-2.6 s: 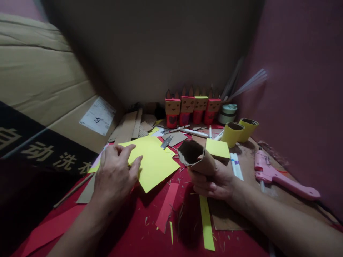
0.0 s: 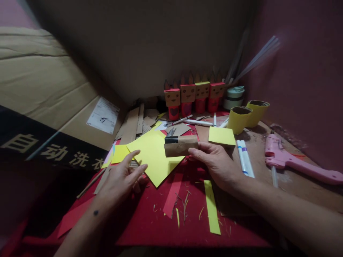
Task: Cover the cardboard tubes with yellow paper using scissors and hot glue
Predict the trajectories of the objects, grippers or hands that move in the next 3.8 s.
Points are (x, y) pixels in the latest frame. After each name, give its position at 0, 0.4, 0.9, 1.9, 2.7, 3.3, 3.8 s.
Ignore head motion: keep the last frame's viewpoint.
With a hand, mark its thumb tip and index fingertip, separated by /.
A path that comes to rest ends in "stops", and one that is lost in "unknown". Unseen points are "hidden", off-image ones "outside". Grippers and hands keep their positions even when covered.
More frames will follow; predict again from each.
brown cardboard tube with black patch: (181, 146) (180, 146) (181, 146) (174, 157) (180, 155) (172, 158) (174, 157)
large yellow paper sheet: (154, 156) (154, 156) (154, 156) (148, 151) (141, 179) (160, 146) (164, 150)
left hand: (151, 166)/(143, 153) (150, 170)/(147, 155) (153, 171)/(149, 154) (160, 179)/(151, 150) (144, 160)/(145, 159) (157, 148)/(157, 140) (144, 148)/(138, 144)
right hand: (187, 149)/(184, 148) (188, 150)/(181, 145) (188, 149)/(185, 147) (185, 156)/(178, 154) (193, 150)/(184, 145) (183, 157)/(181, 157) (183, 155)/(184, 156)

